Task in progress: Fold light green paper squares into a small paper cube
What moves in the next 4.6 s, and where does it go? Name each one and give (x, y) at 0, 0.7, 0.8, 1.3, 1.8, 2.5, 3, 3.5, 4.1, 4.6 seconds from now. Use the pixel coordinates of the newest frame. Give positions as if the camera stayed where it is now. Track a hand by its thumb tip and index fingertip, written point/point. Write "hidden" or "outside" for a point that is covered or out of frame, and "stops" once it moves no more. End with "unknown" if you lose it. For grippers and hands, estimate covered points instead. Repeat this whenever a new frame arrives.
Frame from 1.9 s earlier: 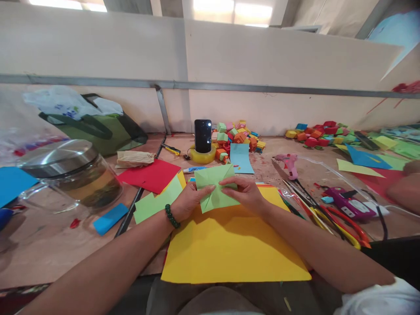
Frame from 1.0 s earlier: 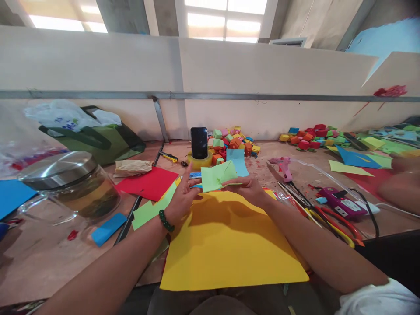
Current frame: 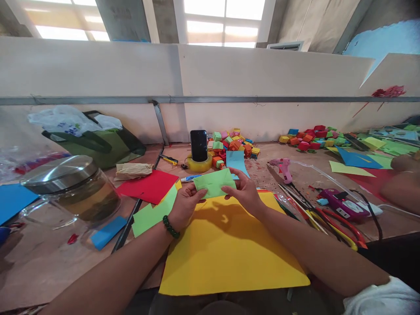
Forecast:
light green folded paper: (215, 183) (213, 186) (214, 186) (216, 189) (216, 193) (213, 194) (214, 197) (214, 197) (214, 199) (215, 204)
left hand: (211, 189)/(207, 185) (211, 190)/(210, 191) (211, 190)/(210, 191) (211, 191)/(211, 192) (208, 190)/(210, 185) (201, 186)/(207, 190) (208, 196)/(208, 190) (210, 201)/(209, 190) (210, 205)/(212, 193) (212, 213)/(210, 210)
right hand: (221, 189)/(222, 173) (220, 189)/(219, 188) (220, 188)/(219, 188) (223, 191)/(222, 191) (226, 193)/(221, 191) (236, 200)/(223, 204) (233, 201)/(227, 205) (231, 202)/(228, 204) (234, 202)/(230, 204) (225, 203)/(216, 197)

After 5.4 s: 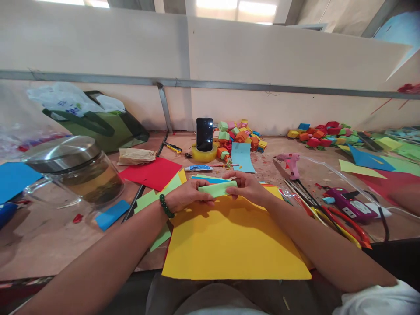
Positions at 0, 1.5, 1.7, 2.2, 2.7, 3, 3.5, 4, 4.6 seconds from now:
light green folded paper: (219, 189) (222, 185) (225, 189) (232, 200) (230, 198) (225, 191) (221, 186) (217, 188) (221, 190)
left hand: (218, 198)/(214, 192) (222, 190)/(218, 189) (223, 191)/(218, 193) (228, 195)/(223, 199) (226, 191)/(218, 194) (221, 184)/(210, 186) (220, 187)/(211, 186) (219, 193)/(211, 189) (225, 196)/(214, 194)
right hand: (225, 191)/(224, 180) (220, 195)/(219, 190) (220, 196)/(220, 192) (225, 190)/(229, 193) (221, 186)/(228, 192) (219, 194)/(223, 188) (222, 201)/(219, 191) (224, 190)/(227, 181) (222, 189)/(226, 179)

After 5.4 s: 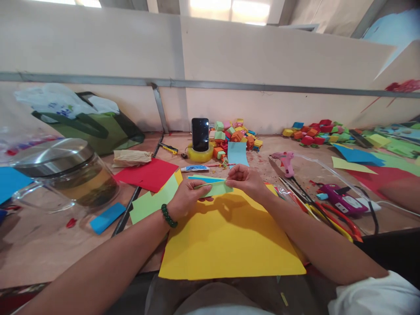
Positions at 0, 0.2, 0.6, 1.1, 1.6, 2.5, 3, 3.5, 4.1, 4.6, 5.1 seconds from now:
light green folded paper: (217, 188) (215, 183) (216, 194) (221, 193) (225, 200) (227, 200) (227, 198) (225, 201) (221, 205) (228, 196) (228, 196)
left hand: (218, 187)/(212, 193) (213, 183)/(207, 189) (219, 189)/(215, 195) (215, 193)/(211, 201) (219, 211)/(217, 217) (216, 212)/(215, 216) (211, 216)/(215, 218) (211, 216)/(216, 219) (211, 219)/(215, 224) (213, 216)/(224, 211) (226, 218)/(231, 205)
right hand: (224, 183)/(230, 177) (232, 172)/(237, 168) (217, 188)/(219, 180) (224, 187)/(226, 181) (230, 193)/(228, 193) (225, 197)/(232, 190) (227, 193)/(233, 186) (225, 195)/(230, 191) (216, 200)/(220, 198) (234, 189)/(240, 187) (239, 195)/(239, 187)

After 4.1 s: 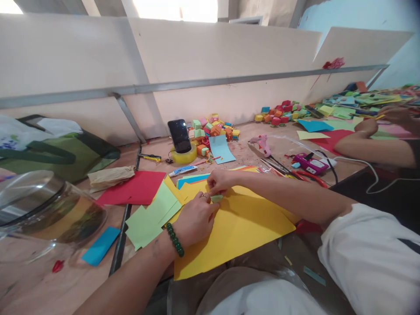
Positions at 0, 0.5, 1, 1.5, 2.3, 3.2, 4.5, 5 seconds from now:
light green folded paper: (217, 198) (221, 188) (221, 188) (222, 186) (222, 190) (222, 186) (213, 183) (211, 186)
left hand: (210, 213)/(215, 217) (211, 210)/(221, 203) (223, 208)/(226, 196) (225, 208)/(227, 195) (223, 216)/(221, 204) (216, 197)/(215, 200) (223, 190)/(213, 188) (216, 185)/(214, 185)
right hand: (211, 195)/(214, 192) (225, 181)/(230, 177) (231, 185)/(229, 178) (233, 183)/(233, 177) (224, 176)/(225, 175) (220, 177)/(223, 178) (215, 182)/(214, 182) (213, 175)/(219, 181)

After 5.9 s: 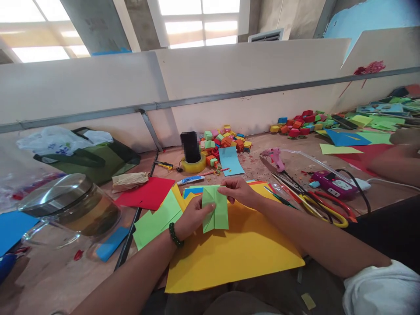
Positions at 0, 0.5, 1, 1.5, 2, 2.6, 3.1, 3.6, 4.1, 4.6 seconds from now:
light green folded paper: (215, 207) (211, 209) (213, 207) (218, 205) (218, 203) (219, 201) (219, 200) (219, 198) (220, 200) (217, 208)
left hand: (221, 204)/(219, 205) (219, 201)/(217, 204) (219, 208)/(217, 194) (210, 215)/(216, 215) (211, 222)/(219, 223) (212, 229)/(220, 229) (223, 232)/(226, 219) (230, 240)/(230, 215) (226, 238)/(228, 222) (209, 205)/(206, 187)
right hand: (216, 190)/(223, 195) (215, 193)/(222, 196) (219, 194)/(219, 190) (227, 201)/(223, 189) (226, 198)/(226, 195) (226, 195)/(227, 197) (225, 194)/(227, 196) (227, 202)/(220, 186) (229, 193)/(227, 190) (222, 197)/(223, 193)

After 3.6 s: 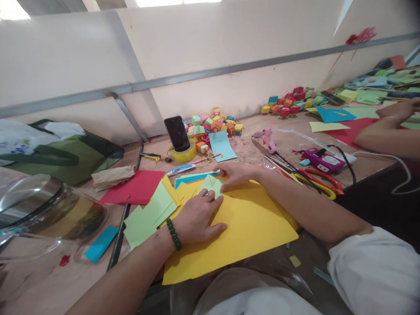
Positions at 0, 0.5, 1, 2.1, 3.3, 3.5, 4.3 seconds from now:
light green folded paper: (211, 186) (213, 188) (211, 195) (205, 181) (204, 181) (204, 185) (198, 172)
left hand: (225, 225)/(223, 201) (221, 224)/(222, 208) (202, 193)/(197, 175) (200, 180)/(206, 178) (200, 187)/(203, 183) (197, 184)/(203, 181) (200, 183)/(201, 186)
right hand: (221, 189)/(213, 173) (222, 180)/(219, 176) (214, 184)/(216, 179) (209, 180)/(206, 159) (214, 180)/(210, 179) (220, 179)/(212, 177) (208, 180)/(213, 180)

